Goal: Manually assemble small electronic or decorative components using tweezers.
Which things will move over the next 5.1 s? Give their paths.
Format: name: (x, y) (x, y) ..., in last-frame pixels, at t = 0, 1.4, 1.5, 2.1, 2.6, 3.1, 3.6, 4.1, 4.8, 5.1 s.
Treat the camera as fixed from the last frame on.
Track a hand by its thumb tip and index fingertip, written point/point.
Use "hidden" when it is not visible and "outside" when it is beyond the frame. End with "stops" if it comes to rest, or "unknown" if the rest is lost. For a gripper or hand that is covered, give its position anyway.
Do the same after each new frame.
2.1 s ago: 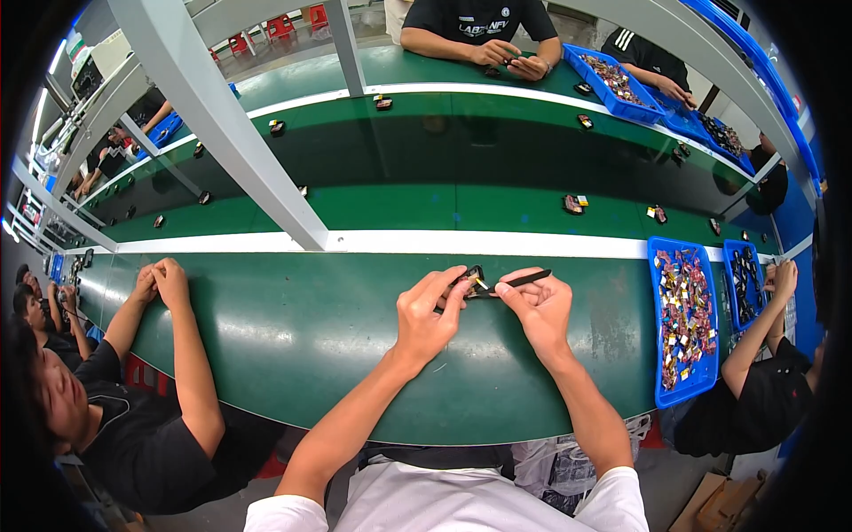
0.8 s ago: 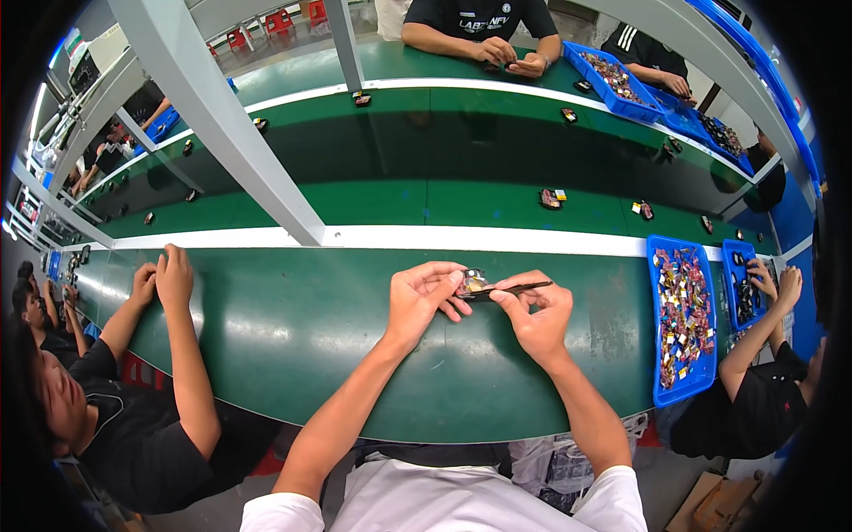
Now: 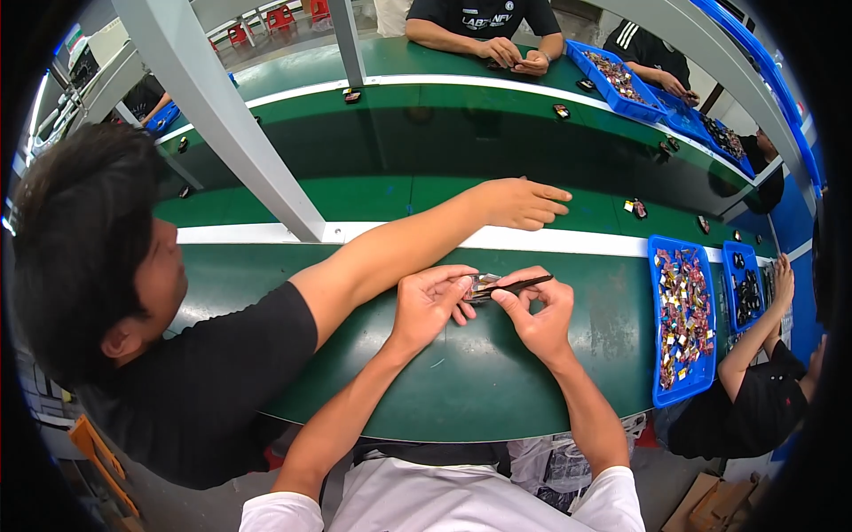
black tweezers: (519, 283) (514, 294) (513, 294) (508, 299) (520, 273) (512, 277) (520, 275) (519, 280) stops
small black circuit module with battery: (481, 286) (472, 283) (472, 284) (466, 282) (439, 230) (418, 212) (380, 179) stops
left hand: (468, 280)/(476, 273) (458, 271)/(467, 267) (459, 272)/(468, 268) (465, 281)/(464, 271) (436, 229)/(432, 226) (480, 186)/(477, 187) outside outside outside (603, 483)/(611, 472)
right hand: (497, 289)/(504, 281) (494, 296)/(497, 291) (495, 297)/(498, 292) (486, 300)/(491, 296) (506, 276)/(511, 269) (500, 277)/(507, 274) (509, 274)/(516, 276) (508, 280)/(518, 290) stops

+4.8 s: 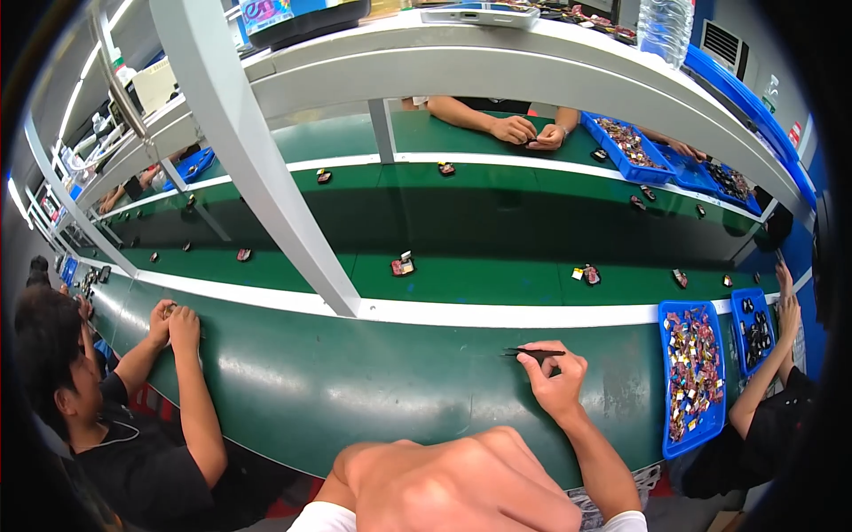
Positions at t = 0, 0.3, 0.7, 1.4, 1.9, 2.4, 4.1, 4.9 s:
black tweezers: (535, 352) (535, 356) (527, 354) (512, 354) (511, 353) (512, 352) (536, 348) (541, 345)
small black circuit module with battery: (590, 274) (590, 274) (590, 274) (590, 274) (558, 274) (548, 265) (489, 363) (494, 362)
left hand: outside (599, 520)/(604, 511) outside (528, 276)/(522, 275) (539, 278)/(540, 285) (539, 260)/(528, 265) (484, 350)/(483, 351) (487, 352)/(490, 349)
right hand: (523, 353)/(532, 358) (524, 356)/(530, 358) (517, 355)/(522, 352) (502, 357)/(509, 352) (503, 356)/(509, 351) (504, 355)/(511, 350) (521, 355)/(527, 348) (527, 352)/(532, 343)

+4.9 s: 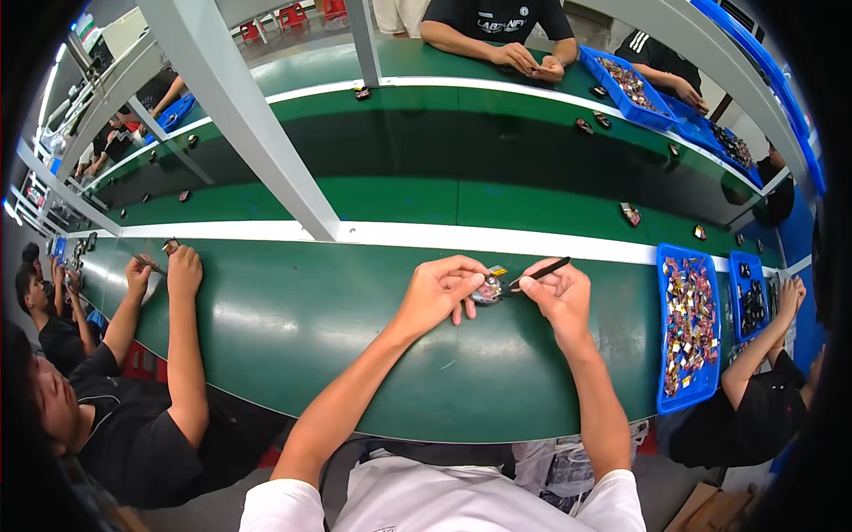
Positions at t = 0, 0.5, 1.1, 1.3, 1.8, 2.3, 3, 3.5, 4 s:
black tweezers: (538, 274) (540, 274) (530, 287) (533, 288) (534, 289) (534, 291) (530, 293) stops
right hand: (523, 281)/(528, 271) (524, 280)/(528, 270) (515, 287)/(521, 281) (514, 288)/(520, 282) (514, 289)/(519, 283) (513, 291)/(519, 285) stops

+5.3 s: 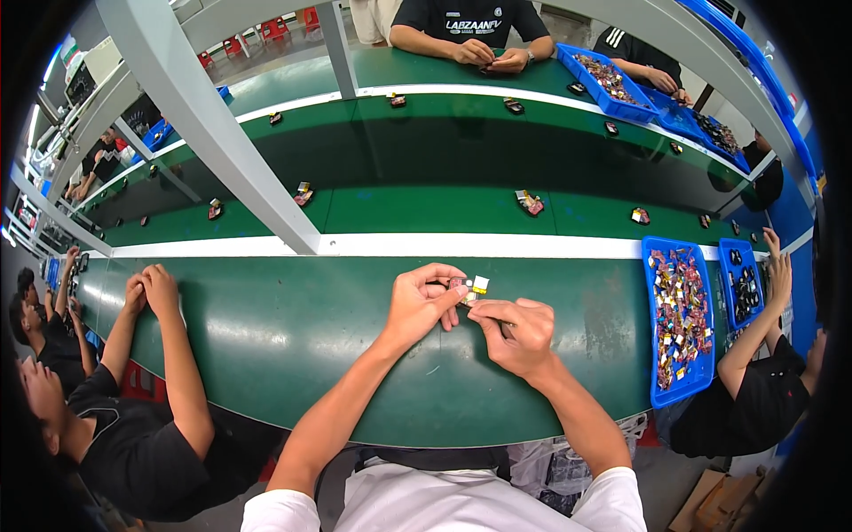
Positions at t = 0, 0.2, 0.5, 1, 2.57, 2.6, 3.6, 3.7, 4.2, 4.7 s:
black tweezers: (495, 314) (497, 313) (493, 314) (500, 290) (507, 279) (506, 278) (504, 283) (504, 278) (509, 265) (505, 258)
small black circuit module with battery: (466, 290) (467, 291) (465, 292) (466, 276) (358, 205) stops
left hand: (463, 288)/(464, 280) (463, 288)/(465, 281) (460, 287)/(462, 280) (457, 272)/(458, 265) (471, 289)/(472, 283) (471, 288)/(472, 282) (462, 283)/(464, 276) (459, 278)/(462, 275) (444, 417)/(453, 407) (400, 452)/(403, 443)
right hand: (479, 310)/(480, 312) (480, 310)/(481, 310) (478, 311)/(479, 313) (483, 294)/(490, 292) (492, 283)/(501, 273) (493, 283)/(503, 272) (491, 288)/(499, 278) (492, 281)/(500, 274) (498, 276)/(505, 268) (495, 269)/(501, 258)

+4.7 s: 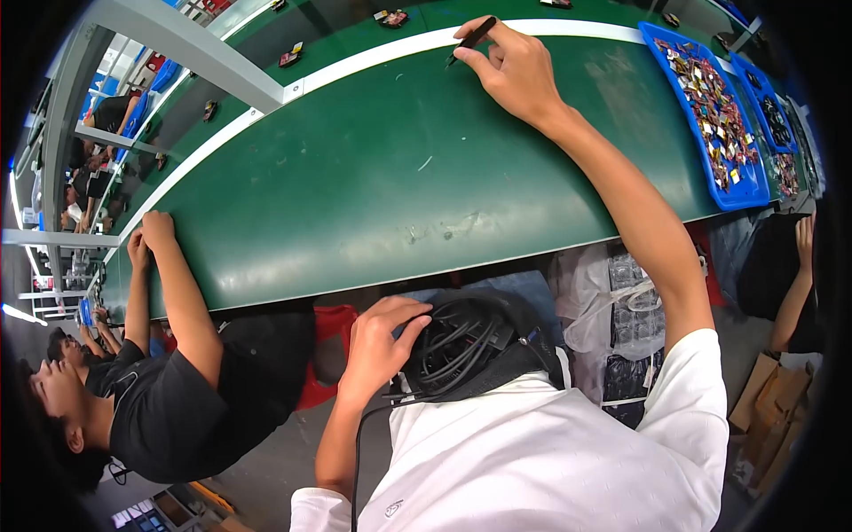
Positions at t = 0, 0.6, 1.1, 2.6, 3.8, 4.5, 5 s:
black tweezers: (471, 39) (468, 34) (472, 44) (516, 51) (523, 57) (525, 62) (519, 69)
left hand: (422, 319)/(423, 305) (437, 306)/(438, 300) (422, 311)/(423, 313) (444, 58)/(443, 60) (465, 70)/(463, 72) (471, 78)/(470, 70) (462, 81)/(462, 73)
right hand: (464, 53)/(467, 41) (459, 49)/(462, 41) (453, 59)/(451, 52) (505, 59)/(514, 50) (520, 62)/(518, 49) (516, 66)/(518, 56) (512, 76)/(514, 67)

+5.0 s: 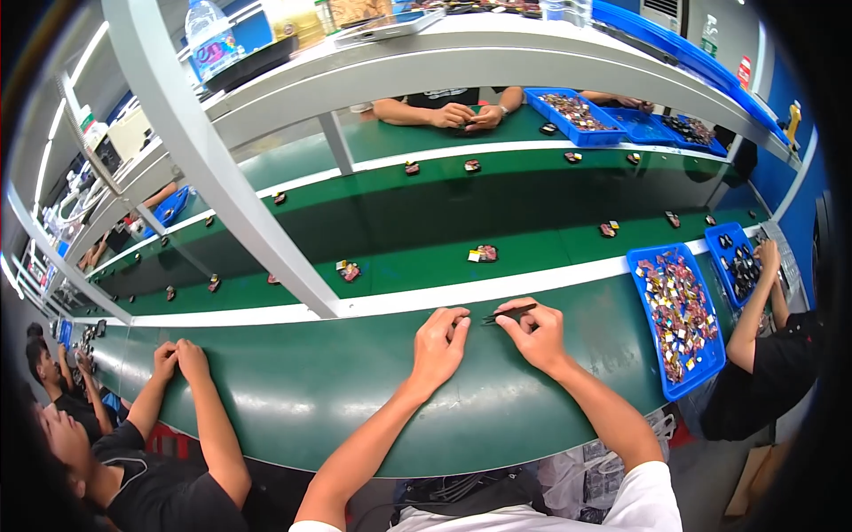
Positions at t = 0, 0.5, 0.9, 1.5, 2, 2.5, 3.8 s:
black tweezers: (510, 313) (523, 308) (535, 303) (528, 306) (528, 310) (531, 301) (517, 328)
small black circuit module with battery: (486, 254) (486, 254) (486, 254) (472, 245) (459, 283) (463, 323) (468, 329)
left hand: (466, 320)/(466, 312) (454, 306)/(455, 300) (467, 271)/(465, 272) (455, 245)/(451, 254) (452, 278)/(450, 284) (459, 322)/(460, 324) (471, 333)/(473, 334)
right hand: (504, 318)/(506, 311) (512, 313)/(515, 307) (524, 306)/(526, 298) (517, 310)/(521, 306) (523, 314)/(522, 310) (524, 304)/(524, 299) (502, 336)/(510, 326)

